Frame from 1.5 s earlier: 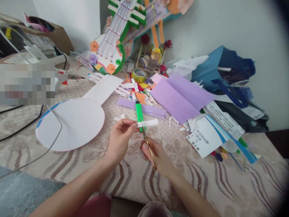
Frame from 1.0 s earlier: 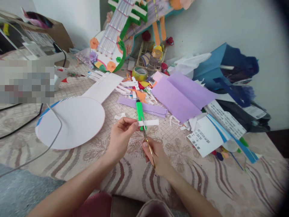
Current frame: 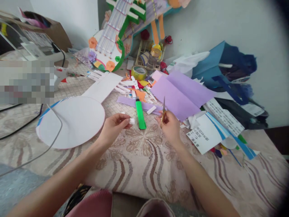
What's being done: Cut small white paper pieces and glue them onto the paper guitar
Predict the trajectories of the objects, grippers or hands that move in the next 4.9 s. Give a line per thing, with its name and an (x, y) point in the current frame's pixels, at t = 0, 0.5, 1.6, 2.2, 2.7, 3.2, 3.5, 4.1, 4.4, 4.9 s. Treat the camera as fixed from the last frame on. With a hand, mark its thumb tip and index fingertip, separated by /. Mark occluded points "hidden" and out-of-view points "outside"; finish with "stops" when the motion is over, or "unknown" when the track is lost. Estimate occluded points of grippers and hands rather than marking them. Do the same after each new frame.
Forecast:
white paper strip: (151, 110) (151, 114) (159, 117) (153, 119) (151, 120) (150, 120) (150, 119) (149, 121) stops
small white paper piece: (132, 121) (131, 120) (146, 120) (144, 121) (146, 122) stops
left hand: (132, 120)/(130, 119) (130, 119)/(129, 118) (147, 119)/(146, 120) (145, 119)/(142, 119) (146, 122)/(144, 119) (149, 127)/(149, 121) (148, 125)/(148, 119) (147, 125)/(148, 120) (148, 125)/(147, 121) (148, 125)/(145, 120)
right hand: (156, 117)/(159, 116) (156, 113)/(160, 114) (155, 121)/(157, 121) (155, 121)/(157, 121) (154, 122)/(156, 121) (152, 123)/(157, 122) stops

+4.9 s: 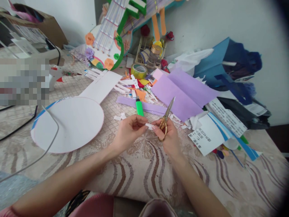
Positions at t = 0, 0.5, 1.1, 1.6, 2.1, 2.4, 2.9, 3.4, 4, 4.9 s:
gold-handled scissors: (165, 118) (165, 119) (165, 119) (166, 120) (165, 120) (166, 120) (175, 120) (156, 130) (156, 131) (151, 132)
white paper strip: (150, 126) (150, 125) (150, 125) (150, 125) (150, 125) (150, 125) (151, 125) (150, 126) (149, 126) (144, 112)
small white paper piece: (148, 125) (147, 124) (147, 124) (148, 123) (147, 124) (148, 124) (146, 124) (148, 125) (148, 125) (140, 113)
left hand: (149, 127)/(146, 122) (148, 126)/(144, 120) (148, 126)/(145, 121) (148, 126)/(145, 120) (148, 126)/(144, 121) (149, 127)/(146, 122) (146, 124)/(143, 120) (149, 125)/(147, 124) (149, 123)/(145, 124) (139, 113)/(134, 111)
right hand: (153, 126)/(158, 124) (153, 125)/(156, 124) (151, 126)/(156, 124) (152, 126)/(156, 124) (154, 125)/(156, 125) (153, 126)/(157, 125) (161, 121)/(166, 120) (152, 128)/(154, 130) (152, 128)/(154, 130) (145, 133)/(145, 138)

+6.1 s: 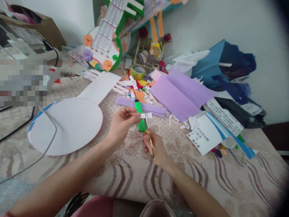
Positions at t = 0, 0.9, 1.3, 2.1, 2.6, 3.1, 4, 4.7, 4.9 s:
gold-handled scissors: (149, 136) (166, 120) (190, 119) (159, 113) (160, 113) (158, 117) stops
small white paper piece: (143, 116) hidden hidden hidden hidden hidden (128, 118) stops
long white paper strip: hidden hidden hidden (131, 79) (131, 79) (131, 79) (139, 90) (134, 140) (133, 140)
left hand: (141, 114)/(136, 111) (128, 120)/(128, 119) (125, 117)/(124, 117) (130, 117)/(132, 117) (126, 120)/(129, 121) (124, 120)/(128, 122) (125, 118)/(128, 118) (127, 118)/(127, 116) (128, 116)/(127, 117)
right hand: (143, 134)/(144, 143) (162, 123)/(165, 122) (185, 122)/(186, 122) (159, 117)/(160, 116) (163, 118)/(165, 117) (141, 92)/(142, 93) (146, 99)/(145, 97) (142, 146)/(140, 141) (141, 145)/(140, 141)

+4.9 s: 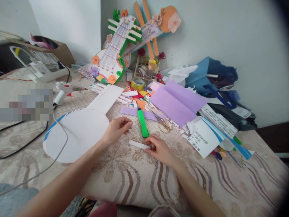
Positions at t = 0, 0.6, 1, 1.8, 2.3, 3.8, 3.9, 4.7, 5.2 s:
green utility knife: (143, 123) (143, 123) (143, 123) (143, 123) (143, 123) (154, 153) (152, 153) (148, 156) (148, 155)
small white paper piece: (133, 126) (136, 130) (140, 147) hidden hidden hidden hidden hidden hidden
long white paper strip: (140, 145) (139, 145) (140, 147) (136, 147) (138, 146) (140, 148) (139, 148) (136, 146) (134, 147)
left hand: (134, 124)/(132, 124) (135, 131)/(136, 131) (138, 147)/(139, 144) (129, 146)/(132, 145) (129, 146)/(132, 143) (135, 147)/(138, 147) (136, 149)/(139, 146) (137, 149)/(139, 145) (133, 149)/(136, 147)
right hand: (147, 150)/(145, 146) (146, 149)/(145, 149) (147, 151)/(145, 150) (147, 149)/(146, 148) (146, 130)/(148, 124) (144, 151)/(144, 146) (144, 152)/(143, 148) (141, 153)/(138, 148) (140, 152)/(138, 147)

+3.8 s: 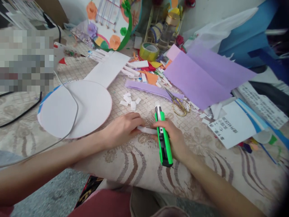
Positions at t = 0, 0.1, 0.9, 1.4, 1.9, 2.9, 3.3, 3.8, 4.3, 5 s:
green utility knife: (163, 137) (162, 137) (156, 139) (156, 138) (173, 137) (169, 140) stops
small white paper piece: hidden hidden hidden hidden hidden (140, 127) (144, 129) (151, 130) stops
long white paper strip: (148, 130) (146, 131) (143, 130) (142, 131) (149, 132) (149, 129) (151, 129) (154, 131) stops
left hand: (141, 129)/(144, 129) (142, 130)/(146, 128) (143, 131)/(146, 126) (138, 130)/(142, 128) (141, 131)/(141, 131) (137, 126)/(139, 126) (140, 127)/(143, 127) (149, 129)/(149, 130) stops
right hand: (152, 134)/(152, 128) (152, 134)/(151, 130) (148, 135)/(144, 129) (147, 135)/(144, 129) (155, 133)/(160, 122) (160, 134)/(158, 129) (159, 134)/(157, 130) (159, 136)/(156, 130) (159, 135)/(158, 129) (158, 134)/(157, 129)

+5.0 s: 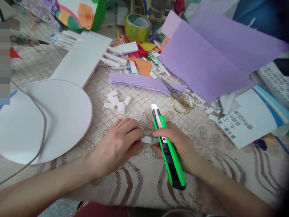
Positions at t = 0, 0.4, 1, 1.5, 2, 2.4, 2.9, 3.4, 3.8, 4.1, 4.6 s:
green utility knife: (168, 148) (165, 148) (163, 148) (160, 149) (160, 148) (160, 148) (160, 148) (185, 145) (199, 135) (195, 141) (208, 151)
long white paper strip: (151, 140) (143, 139) (144, 139) (143, 139) (137, 138) (143, 138) (138, 136) (142, 138) (142, 138) (145, 139) (149, 143)
left hand: (142, 140)/(142, 140) (142, 139)/(144, 137) (139, 139)/(140, 141) (139, 139)/(140, 141) (135, 139)/(137, 139) (136, 143)/(141, 141) (135, 153)/(143, 150) (135, 159)/(145, 153) (134, 160)/(147, 153) (135, 156)/(148, 151) (144, 157)/(148, 154)
right hand: (155, 143)/(153, 138) (152, 142)/(149, 138) (150, 142)/(148, 138) (149, 144)/(145, 138) (149, 143)/(145, 139) (150, 143)/(145, 138) (151, 143)/(144, 139) (167, 147)/(168, 125) (194, 141)/(169, 115) (166, 131)/(167, 123) (168, 138)/(169, 130)

